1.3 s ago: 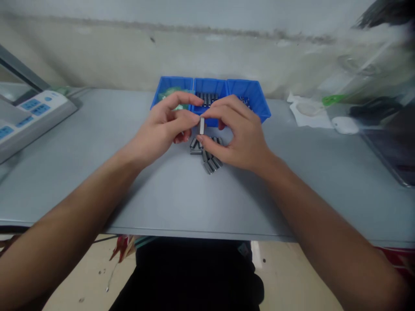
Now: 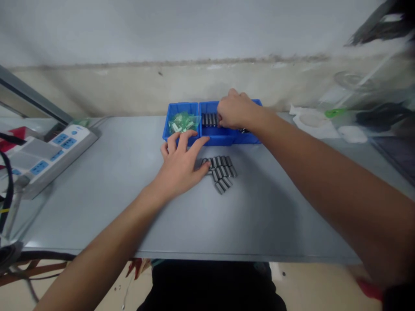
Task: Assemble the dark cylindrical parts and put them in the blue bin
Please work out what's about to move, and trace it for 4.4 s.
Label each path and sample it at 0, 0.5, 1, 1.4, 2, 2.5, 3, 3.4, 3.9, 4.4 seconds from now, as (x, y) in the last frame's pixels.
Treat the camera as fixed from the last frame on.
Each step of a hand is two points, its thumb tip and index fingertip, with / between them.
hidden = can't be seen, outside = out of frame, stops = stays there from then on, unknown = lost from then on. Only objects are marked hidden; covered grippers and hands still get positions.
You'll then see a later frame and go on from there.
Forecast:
dark metal cylinder: hidden hidden hidden (201, 159) (209, 153) (213, 152) (212, 155) (213, 155) (212, 159) (209, 155)
left hand: (206, 162)/(208, 142) (207, 162)/(208, 157) (202, 164)/(207, 159) (201, 164)/(203, 163) (209, 151)/(206, 142) (216, 155)/(208, 140) (218, 158)/(211, 143) (217, 156)/(213, 143) (218, 161)/(211, 142) (217, 157)/(207, 142)
right hand: (208, 130)/(223, 118) (211, 116)/(217, 116) (227, 140)/(227, 148) (211, 158)/(213, 165) (205, 162)/(205, 145) (209, 160)/(214, 153) (211, 160)/(214, 155) (212, 159)/(214, 154) (213, 160)/(212, 155) (210, 161)/(210, 154)

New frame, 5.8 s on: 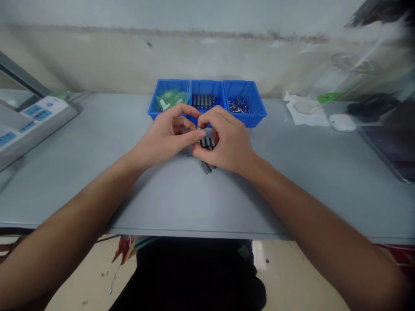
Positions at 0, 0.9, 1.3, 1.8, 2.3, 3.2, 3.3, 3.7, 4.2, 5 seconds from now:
dark metal cylinder: (197, 136) (220, 87) (212, 103) stops
dark metal cylinder: (192, 154) (192, 154) (192, 154) (192, 154) (192, 154) (186, 112) (187, 109) (192, 115) (192, 116) (207, 105)
left hand: (205, 135)/(200, 120) (181, 113)/(185, 111) (189, 131)/(191, 117) (192, 132)/(193, 118) (192, 131)/(194, 127) (189, 115)/(184, 120) (189, 113)/(184, 120) (195, 114)/(187, 123) (201, 122)/(189, 125) (185, 123)/(186, 111)
right hand: (198, 141)/(199, 135) (215, 103)/(213, 93) (219, 110)/(218, 107) (200, 101)/(219, 99) (203, 87)/(218, 93) (195, 125)/(184, 108) (192, 126)/(183, 107) (191, 123)/(187, 109) (194, 123)/(191, 111) (208, 113)/(212, 111)

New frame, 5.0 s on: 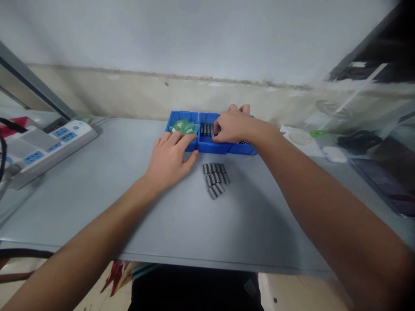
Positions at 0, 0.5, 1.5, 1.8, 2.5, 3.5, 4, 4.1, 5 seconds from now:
dark metal cylinder: (213, 132) (205, 134) (202, 132) stops
dark metal cylinder: hidden hidden hidden hidden hidden hidden (208, 187) (208, 187) (204, 196)
bunch of dark metal cylinders: (216, 190) (216, 190) (216, 190) (216, 190) (209, 194) (204, 195) (198, 187) (197, 188) (194, 178)
left hand: (194, 150)/(195, 139) (197, 155)/(198, 144) (208, 175)/(210, 169) (206, 172)/(208, 172) (204, 169)/(208, 167) (201, 203)/(196, 194) (191, 191)/(193, 188) (192, 192)/(191, 187) (199, 184)/(194, 180)
right hand: (213, 139)/(217, 138) (210, 139)/(209, 142) (221, 146)/(220, 151) (218, 187)/(235, 191) (205, 195)/(219, 201) (214, 198)/(217, 201) (204, 194)/(215, 195) (205, 194)/(214, 194) (208, 201)/(212, 197)

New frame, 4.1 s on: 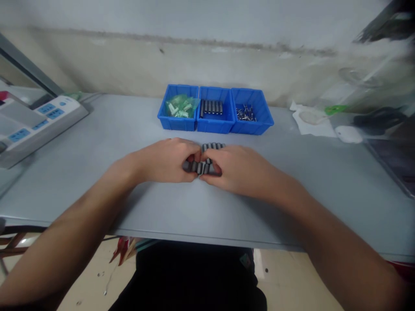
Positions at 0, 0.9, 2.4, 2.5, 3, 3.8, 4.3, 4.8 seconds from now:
dark metal cylinder: (207, 167) (204, 176) (207, 183) (207, 183) (208, 186) (217, 167) (209, 111) (207, 110)
bunch of dark metal cylinders: (196, 168) (193, 158) (195, 156) (195, 155) (195, 156) (200, 153) stops
left hand: (190, 172)/(190, 167) (198, 163)/(193, 160) (196, 160)/(196, 156) (197, 160)/(196, 155) (197, 161)/(196, 155) (206, 160)/(196, 153) (198, 141)/(202, 125) (201, 147)/(204, 135)
right hand: (204, 174)/(214, 174) (207, 181)/(211, 177) (211, 191)/(212, 182) (211, 192)/(212, 182) (211, 195)/(214, 187) (221, 176)/(220, 164) (215, 119)/(215, 116) (213, 117)/(215, 119)

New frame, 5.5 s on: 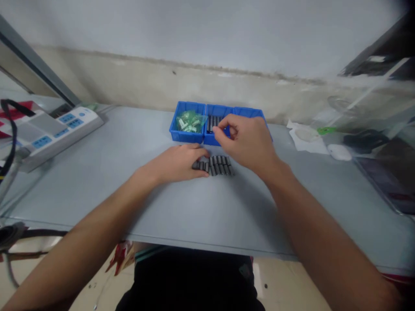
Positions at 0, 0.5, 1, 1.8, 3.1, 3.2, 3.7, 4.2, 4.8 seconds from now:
dark metal cylinder: hidden (204, 155) hidden hidden (213, 154) (213, 154) (213, 152) (211, 152) (226, 141)
left hand: (208, 175)/(208, 161) (207, 164)/(200, 160) (215, 154)/(203, 153) (217, 155)/(209, 148) (225, 148)/(213, 154) (224, 148)/(212, 153) (220, 147)/(211, 151) (220, 145)/(209, 151) (212, 136)/(206, 147)
right hand: (219, 128)/(219, 134) (214, 153)/(206, 148) (207, 154)/(201, 150) (207, 154)/(207, 155) (203, 154)/(210, 154) (204, 154)/(209, 154) (203, 155)/(207, 154) (199, 159)/(205, 150) (220, 131)/(227, 135)

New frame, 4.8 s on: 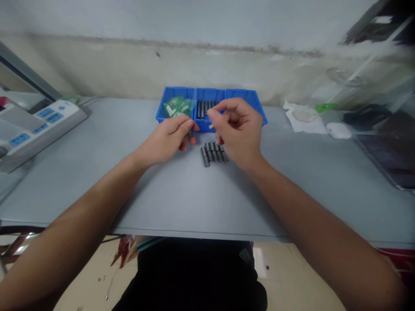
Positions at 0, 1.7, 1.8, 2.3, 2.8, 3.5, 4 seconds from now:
dark metal cylinder: (213, 122) hidden (213, 112) (209, 112) (207, 112) hidden hidden
dark metal cylinder: (190, 134) (180, 138) (180, 138) (182, 140) (183, 140) (193, 123) (197, 126)
left hand: (200, 120)/(196, 134) (199, 134)/(195, 121) (200, 135)/(196, 121) (199, 135)/(198, 122) (201, 136)/(199, 124) (198, 122)/(197, 100) (206, 134)/(202, 105)

